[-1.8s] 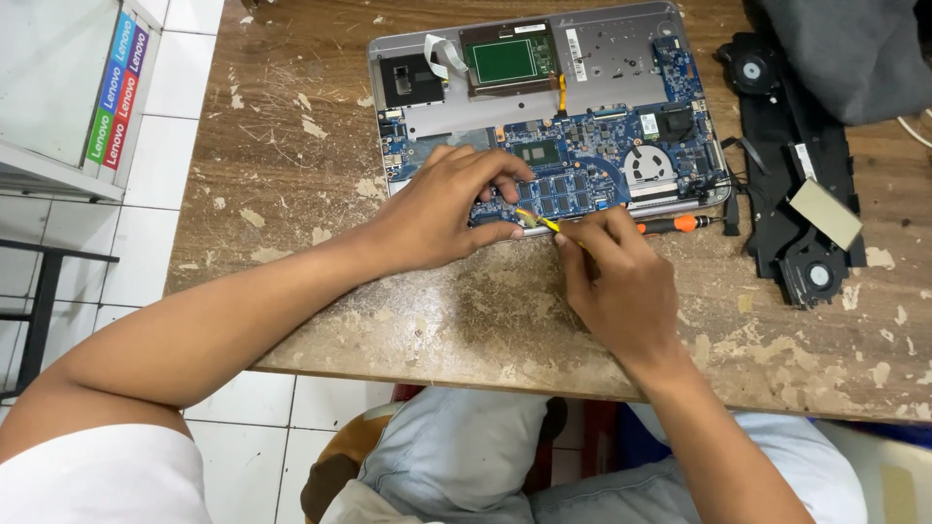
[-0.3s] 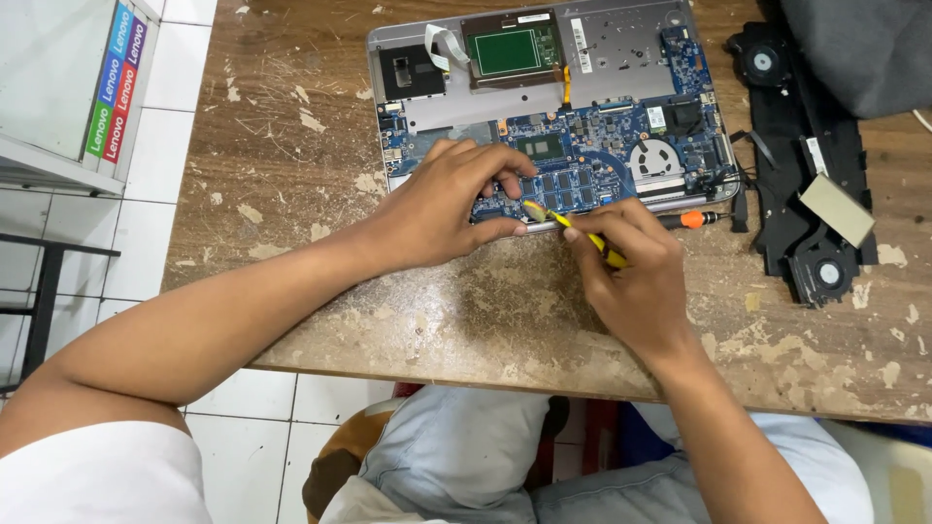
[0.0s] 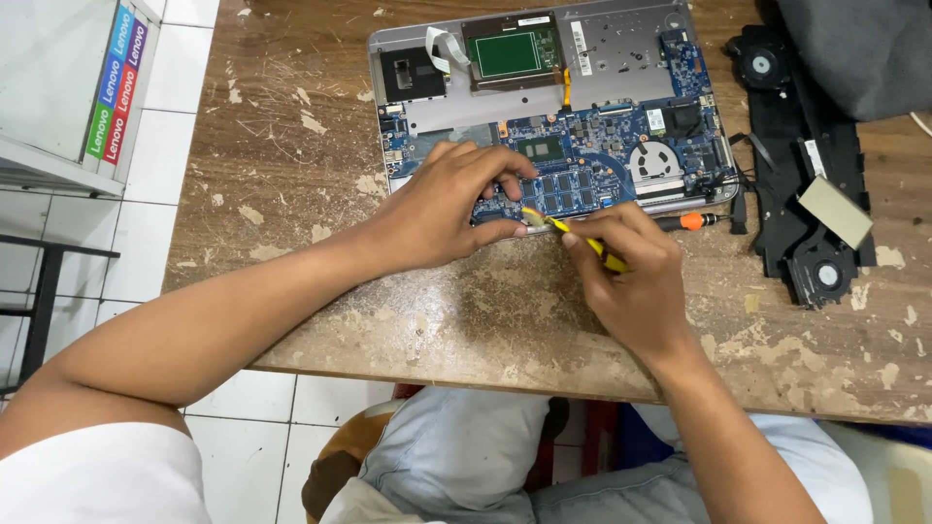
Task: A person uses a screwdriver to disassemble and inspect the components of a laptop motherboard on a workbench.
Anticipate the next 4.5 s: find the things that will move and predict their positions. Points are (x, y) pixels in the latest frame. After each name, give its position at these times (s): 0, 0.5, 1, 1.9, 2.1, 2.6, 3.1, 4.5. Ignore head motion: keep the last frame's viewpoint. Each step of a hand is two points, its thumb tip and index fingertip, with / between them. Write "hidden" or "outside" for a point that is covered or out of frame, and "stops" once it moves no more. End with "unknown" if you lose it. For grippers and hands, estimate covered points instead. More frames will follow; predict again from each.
small yellow-handled brush: (585, 240) (583, 235) (566, 237) (577, 247) (556, 245) (549, 245) (561, 234) (555, 243)
left hand: (522, 233)/(530, 177) (521, 233)/(530, 179) (521, 235)/(529, 187) (516, 230)/(524, 219) (516, 229)/(519, 220) (506, 225)/(515, 223) (501, 218)/(516, 225) (500, 219)/(517, 223)
right hand: (568, 234)/(561, 229) (574, 232)/(566, 228) (566, 240)/(559, 235) (565, 242)/(566, 244) (554, 246)/(560, 246) (557, 248)/(558, 249) (568, 241)/(569, 244) (564, 247)/(569, 254)

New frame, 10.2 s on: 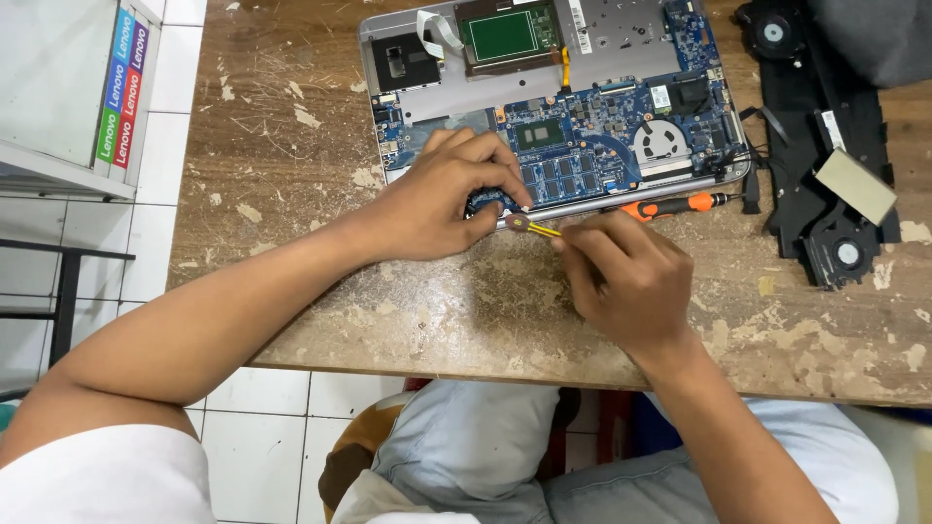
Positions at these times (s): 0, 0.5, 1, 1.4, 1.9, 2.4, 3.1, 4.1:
small yellow-handled brush: (550, 233) (579, 208) (566, 228) (563, 226) (579, 221) (566, 228) (573, 230) (581, 246)
left hand: (495, 211)/(522, 208) (513, 226)/(522, 212) (517, 223)/(518, 203) (514, 221)/(516, 194) (513, 219)/(519, 192) (515, 220)/(520, 189) (515, 220)/(520, 189) (497, 174)/(468, 121)
right hand: (566, 237)/(566, 242) (590, 217)/(588, 220) (568, 225)/(566, 231) (563, 225)/(560, 232) (578, 220)/(574, 230) (567, 229)/(568, 236) (571, 229)/(572, 235) (565, 243)/(581, 211)

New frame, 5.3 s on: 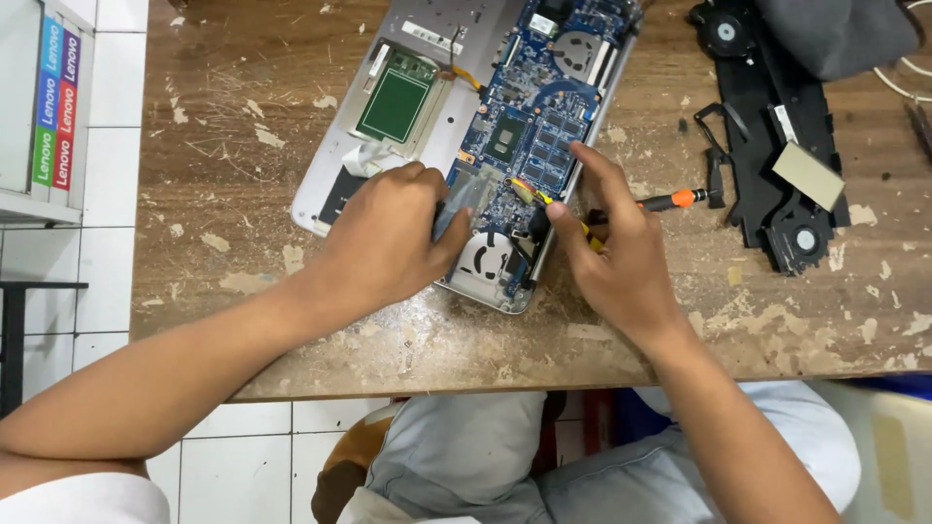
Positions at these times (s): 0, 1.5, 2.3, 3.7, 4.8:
small yellow-handled brush: (561, 213) (659, 154) stops
orange and black screwdriver: (658, 204) (635, 170) (696, 128) (599, 161) (582, 158)
left hand: (460, 214)/(436, 226) (517, 325)/(524, 197) (523, 334)/(522, 204) (588, 155)/(621, 135) (621, 128)/(635, 121)
right hand: (551, 209)/(573, 146) (667, 184)/(657, 167) (685, 158)/(709, 99) (564, 170)/(569, 160) (557, 181)/(548, 168)

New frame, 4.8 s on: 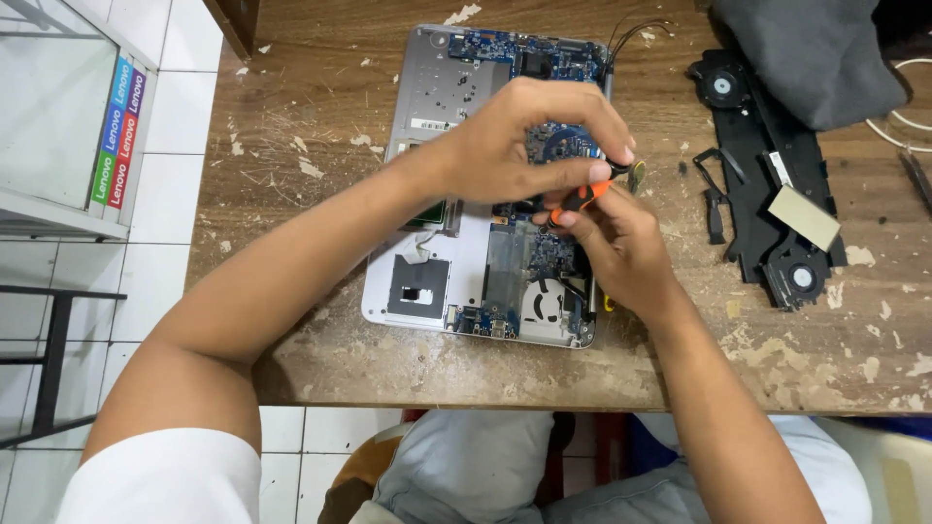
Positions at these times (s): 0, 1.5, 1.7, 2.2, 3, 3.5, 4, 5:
left hand: (613, 171)/(626, 165) (584, 207)/(589, 161) (589, 198)/(602, 159) (588, 208)/(597, 167) (568, 187)/(592, 167) (575, 199)/(595, 170) (573, 198)/(598, 182) (578, 210)/(607, 183)
right hand: (562, 214)/(555, 202) (560, 222)/(559, 211) (559, 232)/(568, 219) (552, 224)/(564, 213) (556, 226)/(553, 211) (548, 234)/(551, 219) (552, 233)/(548, 207) (551, 239)/(551, 215)

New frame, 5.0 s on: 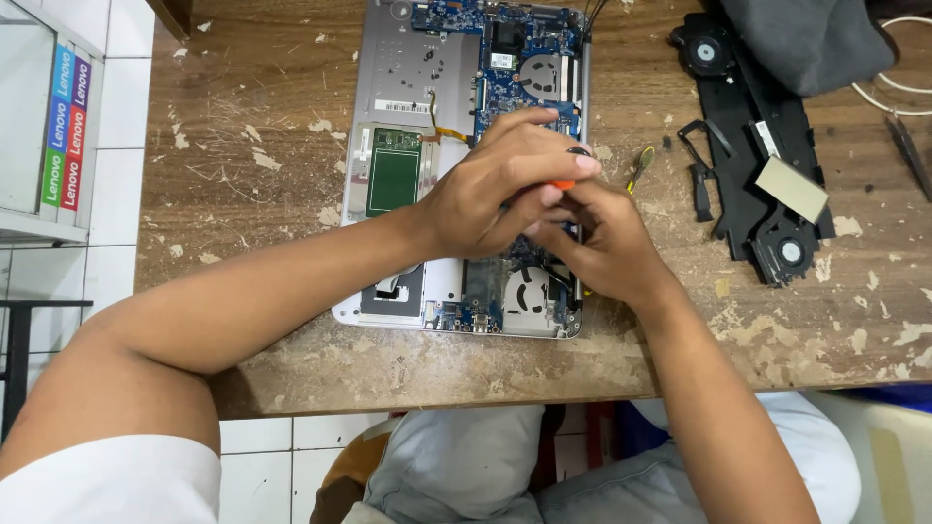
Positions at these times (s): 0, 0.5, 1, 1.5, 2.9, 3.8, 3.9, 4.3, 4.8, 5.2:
orange and black screwdriver: (562, 186) (556, 187) (555, 190) (557, 183) (560, 179) (558, 173) (557, 176) (557, 170) (555, 168) (558, 156)
left hand: (558, 195)/(588, 164) (570, 219)/(599, 160) (558, 208)/(600, 167) (551, 203)/(597, 155) (550, 198)/(593, 154) (545, 191)/(585, 146) (546, 197)/(587, 150) (548, 195)/(583, 141) (555, 208)/(590, 138) (556, 184)/(589, 118)
right hand: (532, 225)/(531, 200) (539, 215)/(535, 200) (534, 214)/(539, 204) (526, 219)/(526, 194) (536, 212)/(537, 215) (539, 210)/(520, 202) (526, 218)/(520, 191) (540, 208)/(521, 195) (536, 196)/(533, 216) (540, 195)/(533, 184)

